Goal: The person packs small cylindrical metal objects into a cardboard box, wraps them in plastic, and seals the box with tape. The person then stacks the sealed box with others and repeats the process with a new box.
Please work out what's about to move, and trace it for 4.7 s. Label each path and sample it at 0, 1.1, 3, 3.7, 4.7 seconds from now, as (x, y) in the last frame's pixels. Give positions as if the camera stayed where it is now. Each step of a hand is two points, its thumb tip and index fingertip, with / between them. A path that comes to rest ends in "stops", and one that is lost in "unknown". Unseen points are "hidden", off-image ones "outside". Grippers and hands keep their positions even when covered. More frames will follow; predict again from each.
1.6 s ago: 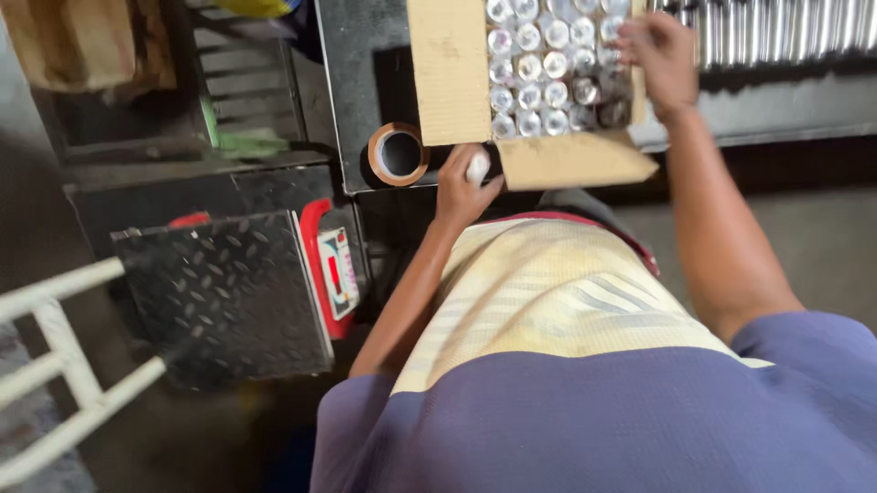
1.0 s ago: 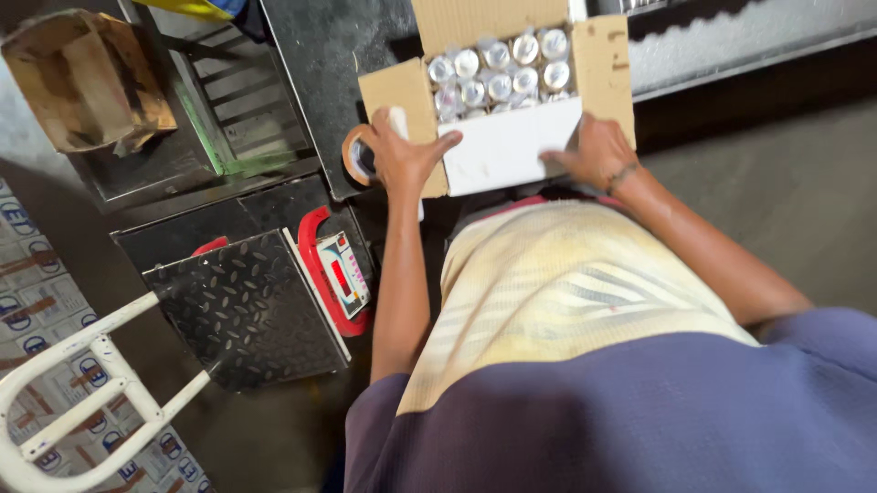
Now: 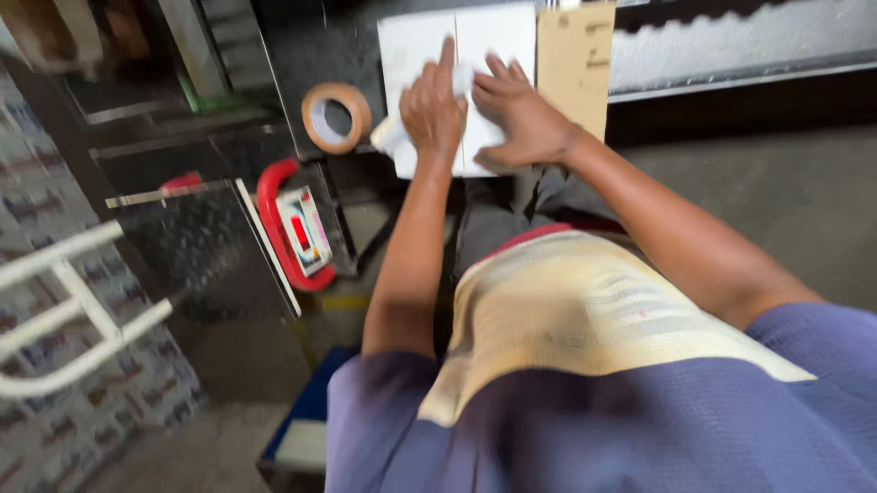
white cardboard box: (459, 90) (490, 73) hidden (468, 109) (468, 109)
brown tape roll: (334, 116) (331, 147) (440, 189) (424, 228) (428, 229)
bundle of plastic bags: (389, 133) (432, 167) (463, 235) (433, 261) (462, 246)
left hand: (440, 88)/(441, 38) (505, 117)/(491, 90) (458, 168)/(456, 173) (462, 245)/(441, 236) (486, 237)/(463, 210)
right hand: (505, 144)/(500, 85) (371, 154)/(364, 140) unknown

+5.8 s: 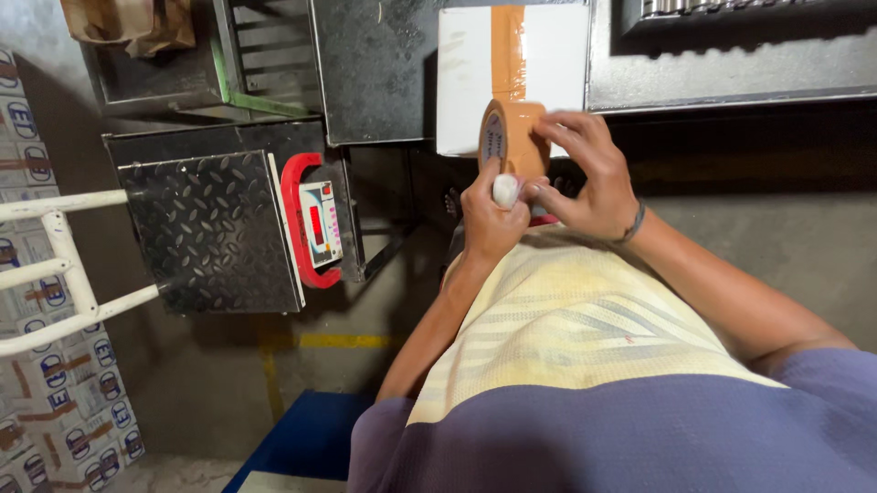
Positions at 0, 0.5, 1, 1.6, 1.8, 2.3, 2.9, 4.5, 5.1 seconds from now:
white cardboard box: (511, 75) (511, 75) (511, 75) (511, 75) (511, 75) (511, 75) (542, 86) (228, 184) (551, 386)
brown tape roll: (513, 141) (508, 178) (508, 193) (504, 176) (497, 181) (417, 191) (327, 100) stops
bundle of plastic bags: (504, 192) (499, 216) (506, 232) (491, 215) (443, 206) (410, 269) (503, 235) hidden (602, 346)
left hand: (522, 188)/(514, 175) (532, 215)/(512, 205) (523, 196)/(506, 204) (519, 167)/(514, 169) (486, 178)/(476, 178) (410, 214)/(411, 213) (499, 162)/(513, 186) unknown
right hand: (537, 183)/(541, 149) (520, 96)/(519, 97) outside (492, 177)/(497, 170) (477, 183)/(484, 172) (416, 213)/(423, 195) (604, 15)/(589, 19) (173, 155)/(174, 149) (488, 406)/(495, 407)

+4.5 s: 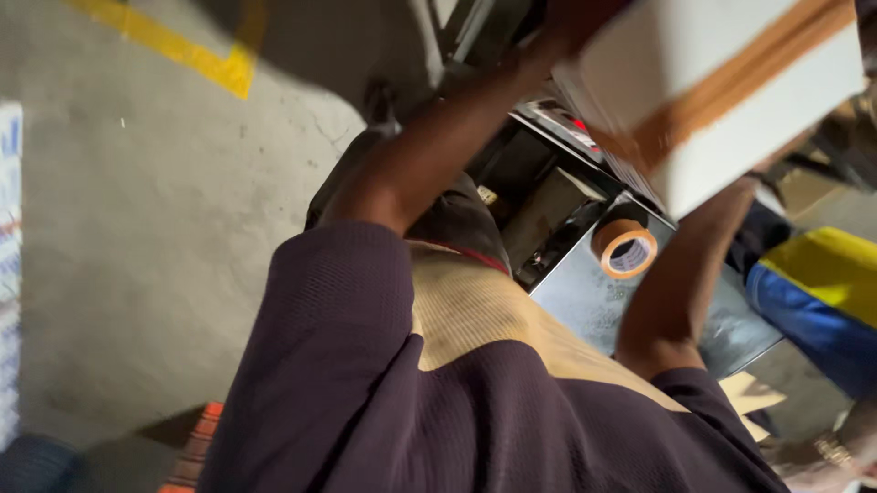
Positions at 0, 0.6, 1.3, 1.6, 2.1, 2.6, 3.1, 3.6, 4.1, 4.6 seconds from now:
white cardboard box: (713, 96) (264, 260) (54, 405) outside outside outside hidden hidden hidden hidden
bundle of plastic bags: hidden (262, 263) hidden hidden hidden (31, 78) (153, 102) (268, 125) (470, 156) (668, 286)
cardboard box with dividers: (672, 458) (672, 458) (672, 458) (672, 458) (672, 458) (672, 458) (672, 458) (672, 458) (672, 458) (622, 366)
right hand: (802, 62)/(803, 48) (252, 188)/(237, 175) outside/(12, 416) outside outside outside (182, 321)/(179, 317) (447, 307)/(451, 303) (521, 389)/(526, 386) (515, 310)/(546, 330)

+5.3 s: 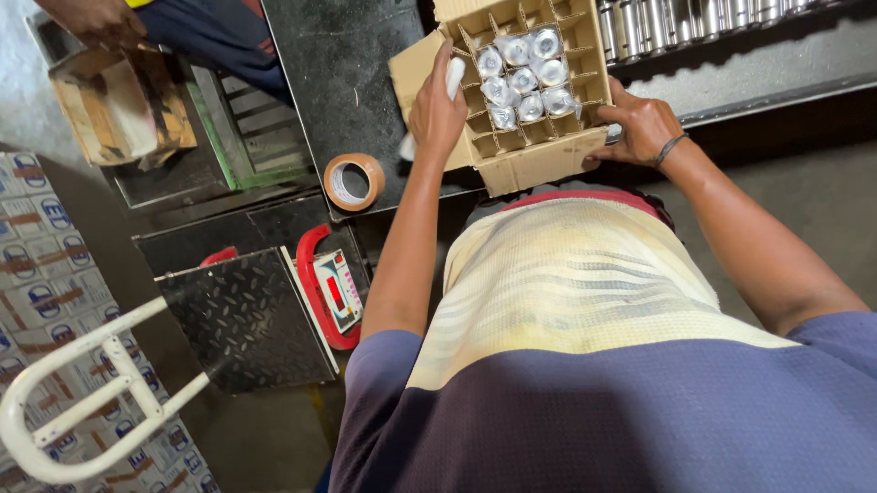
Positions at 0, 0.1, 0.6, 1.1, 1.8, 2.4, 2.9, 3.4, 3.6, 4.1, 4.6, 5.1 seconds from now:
bundle of plastic bags: (445, 89) (442, 80) (455, 124) (525, 124) (520, 95) (490, 107) (555, 124) (483, 181) (464, 178) (522, 109) (485, 110) (479, 175)
clear plastic bag: hidden hidden hidden (603, 132) (549, 79) (533, 83) (537, 86) (513, 141) (506, 137) hidden hidden hidden
metal cylinder: hidden hidden hidden hidden hidden hidden (571, 98) (513, 141) (506, 137) hidden hidden hidden
clear plastic bag: hidden hidden hidden hidden hidden hidden hidden hidden hidden (544, 116) (528, 87) (515, 133)
left hand: (459, 75)/(450, 17) (460, 74)/(458, 27) (470, 73)/(473, 64) (557, 83)/(555, 90) (542, 86)/(532, 98) (510, 94)/(502, 108) (560, 106)/(558, 102) (488, 143)/(471, 126) (488, 143)/(473, 128) (538, 115)/(533, 120) (513, 99)/(502, 108) (469, 133)/(482, 135)
right hand: (592, 155)/(600, 118) (596, 159)/(602, 123) (585, 127)/(591, 106) (601, 78)/(603, 78) (677, 50)/(706, 21) unknown

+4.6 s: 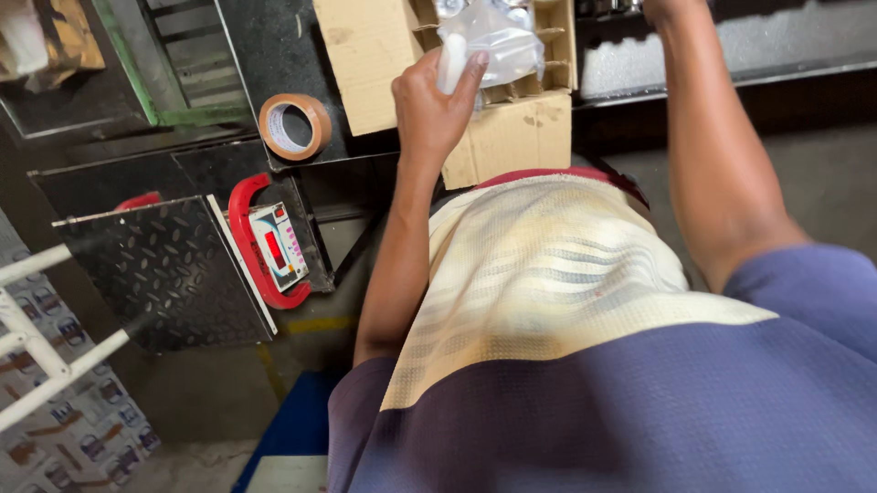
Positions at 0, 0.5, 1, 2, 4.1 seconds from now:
bundle of plastic bags: (451, 64) (440, 137) (426, 152) (453, 60) (465, 55)
clear plastic bag: (499, 44) (481, 94) (447, 99) hidden hidden
metal cylinder: hidden (502, 120) (447, 99) hidden hidden
clear plastic bag: hidden hidden hidden (504, 61) (495, 90)
left hand: (482, 55)/(469, 64) (432, 89)/(446, 92) (419, 115)/(429, 106) (484, 57)/(472, 71) (495, 44)/(488, 50)
right hand: outside/(609, 0) (508, 82)/(482, 75) (458, 101)/(452, 78) unknown

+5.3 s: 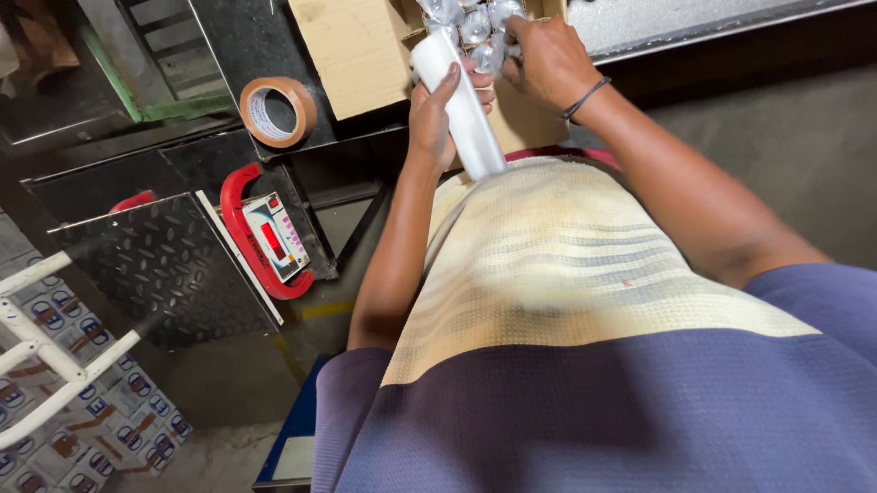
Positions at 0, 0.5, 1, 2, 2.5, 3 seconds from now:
bundle of plastic bags: (459, 107) (454, 107) (429, 85) (463, 90) (459, 29) (442, 27)
clear plastic bag: (511, 48) (522, 37) (547, 17) hidden hidden (512, 53)
metal cylinder: (511, 48) (526, 34) (566, 28) hidden hidden (512, 53)
clear plastic bag: hidden hidden hidden hidden (510, 30) (490, 5)
left hand: (455, 66)/(473, 65) (448, 68)/(463, 66) (489, 39)/outside (451, 69)/(460, 49) (485, 40)/(479, 42) (464, 17)/(458, 23)
right hand: (514, 61)/(518, 34) (517, 53)/(520, 42) (588, 9)/(570, 3) (500, 59)/(512, 45) (529, 33)/outside outside

